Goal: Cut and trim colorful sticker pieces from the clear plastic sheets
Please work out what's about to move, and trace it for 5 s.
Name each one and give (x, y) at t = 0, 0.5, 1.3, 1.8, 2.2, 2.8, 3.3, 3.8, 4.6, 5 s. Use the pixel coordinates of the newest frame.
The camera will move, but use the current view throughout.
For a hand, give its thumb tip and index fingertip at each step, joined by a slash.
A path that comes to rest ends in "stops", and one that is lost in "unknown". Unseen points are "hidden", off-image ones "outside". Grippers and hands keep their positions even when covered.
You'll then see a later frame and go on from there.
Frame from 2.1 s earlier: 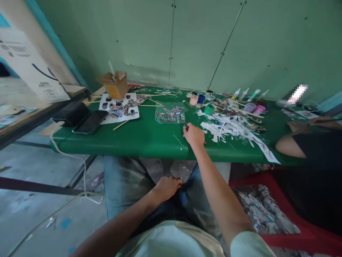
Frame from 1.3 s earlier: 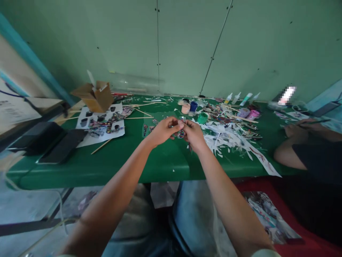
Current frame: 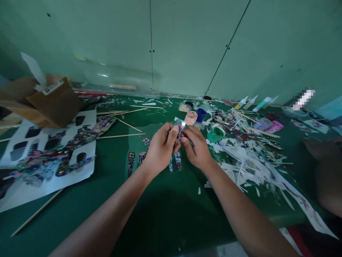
left hand: (178, 127)/(178, 138) (179, 126)/(177, 139) (182, 131)/(179, 142) (179, 127)/(179, 138) (175, 126)/(173, 138) (178, 128)/(176, 140) (179, 130)/(176, 140) (181, 130)/(178, 142) stops
right hand: (182, 139)/(177, 136) (183, 137)/(178, 133) (198, 124)/(189, 123) (186, 134)/(183, 137) (184, 138)/(176, 132) (182, 140)/(176, 133) (183, 138)/(177, 133) (187, 134)/(180, 128) (188, 135)/(180, 134) (187, 136)/(179, 136)

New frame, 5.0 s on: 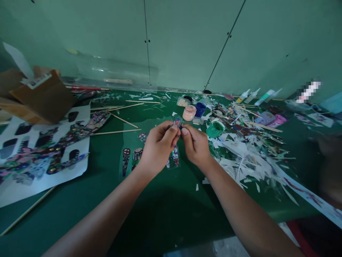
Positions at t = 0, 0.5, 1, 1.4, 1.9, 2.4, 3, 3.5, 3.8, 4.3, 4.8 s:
colorful patterned sticker piece: (177, 125) (177, 125) (179, 126) (180, 129) (178, 141) (175, 141) (174, 142) (175, 140) (174, 141) stops
small dark cutting tool: hidden hidden (183, 128) (192, 120) (195, 125) hidden hidden hidden hidden hidden hidden
right hand: (183, 131)/(175, 131) (181, 131)/(175, 132) (181, 132)/(175, 129) (187, 123)/(183, 130) (183, 127)/(187, 137) (185, 126)/(183, 140) (184, 130)/(184, 145) (183, 130)/(184, 144) (182, 130)/(183, 144) (182, 129)/(182, 143) (179, 131)/(181, 144)

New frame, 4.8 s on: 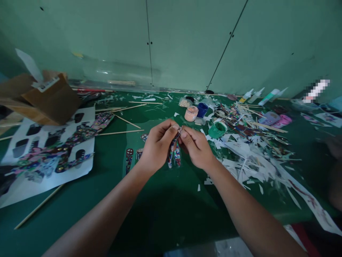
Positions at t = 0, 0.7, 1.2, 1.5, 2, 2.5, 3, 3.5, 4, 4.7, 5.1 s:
colorful patterned sticker piece: (174, 143) (174, 136) (178, 130) (180, 130) (181, 130) (183, 130) (176, 139) (167, 131) (167, 132) (171, 133) (172, 136)
small dark cutting tool: hidden hidden (195, 123) hidden hidden hidden (195, 124) (177, 137) (173, 136) hidden hidden
left hand: (179, 126)/(178, 136) (177, 123)/(175, 131) (178, 129)/(179, 137) (180, 128)/(182, 136) (181, 128)/(182, 139) (187, 132)/(184, 144) (186, 138)/(183, 143) (171, 117)/(163, 135) (171, 118)/(163, 135) (176, 121)/(166, 136) (178, 123)/(171, 137)
right hand: (181, 132)/(183, 145) (187, 122)/(194, 134) (187, 125)/(183, 129) (184, 128)/(180, 131) (180, 134)/(180, 138) (181, 135)/(179, 136) (184, 126)/(188, 135) (178, 134)/(177, 142) (175, 137)/(173, 149) (175, 142)/(179, 156) (175, 144)/(181, 158)

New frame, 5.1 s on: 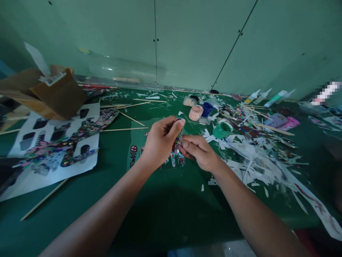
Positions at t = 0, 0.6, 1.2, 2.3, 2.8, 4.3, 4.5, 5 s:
colorful patterned sticker piece: (179, 133) (178, 133) (179, 134) (166, 133) (179, 125) (176, 129) stops
left hand: (185, 121)/(178, 135) (184, 121)/(173, 134) (184, 121)/(176, 135) (169, 109)/(163, 125) (179, 117)/(173, 127) (188, 125)/(178, 143) stops
right hand: (182, 142)/(187, 156) (182, 140)/(187, 155) (182, 142)/(185, 156) (174, 148)/(178, 159) (191, 125)/(193, 135) (193, 132)/(193, 147) (193, 133)/(194, 148) (192, 135)/(191, 151)

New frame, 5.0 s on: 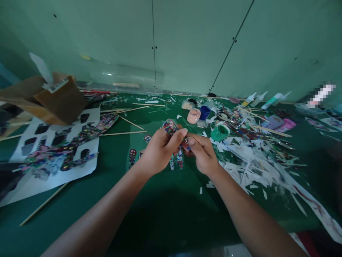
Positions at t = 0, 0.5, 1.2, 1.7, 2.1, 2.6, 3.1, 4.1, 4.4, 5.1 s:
colorful patterned sticker piece: (174, 132) (173, 131) (173, 121) (167, 119) (171, 121) (166, 119) (167, 120) (168, 120) (168, 120) (167, 122)
small dark cutting tool: hidden hidden (199, 126) (186, 130) (196, 126) (187, 131) (186, 133) stops
left hand: (186, 130)/(176, 146) (185, 128)/(178, 144) (187, 130)/(181, 142) (183, 126)/(176, 138) (184, 130)/(178, 143) (182, 129)/(181, 140) (182, 130)/(180, 141) (182, 130)/(180, 142) stops
right hand: (188, 139)/(188, 154) (188, 137)/(188, 153) (193, 127)/(192, 138) (186, 135)/(178, 132) (189, 129)/(190, 137) (186, 135)/(178, 130) (184, 136)/(176, 128) (183, 137)/(174, 127) (183, 138)/(174, 132) (182, 138)/(174, 127)

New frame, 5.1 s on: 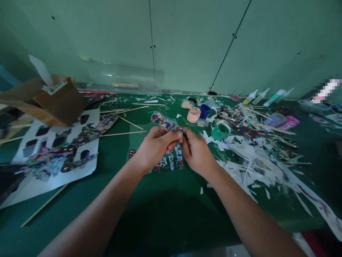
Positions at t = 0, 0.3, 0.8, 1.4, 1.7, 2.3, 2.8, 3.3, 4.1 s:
colorful patterned sticker piece: (165, 122) (172, 125) (176, 119) (183, 119) (176, 115) (178, 116) (181, 118) (180, 116) (181, 118)
small dark cutting tool: (184, 133) (189, 131) (198, 126) (193, 131) (190, 134) (190, 136) stops
left hand: (182, 132)/(179, 145) (190, 138)/(187, 150) (185, 134)/(178, 150) (188, 134)/(187, 146) (185, 129)/(186, 141) (186, 131)/(185, 143) (188, 133)/(184, 146) (187, 130)/(184, 143) (187, 134)/(181, 148)
right hand: (182, 138)/(173, 127) (187, 133)/(180, 125) (187, 128)/(188, 136) (191, 127)/(189, 134) (187, 135)/(180, 128) (185, 137)/(178, 133) (184, 138)/(178, 133) (186, 138)/(179, 136) (184, 138)/(180, 140)

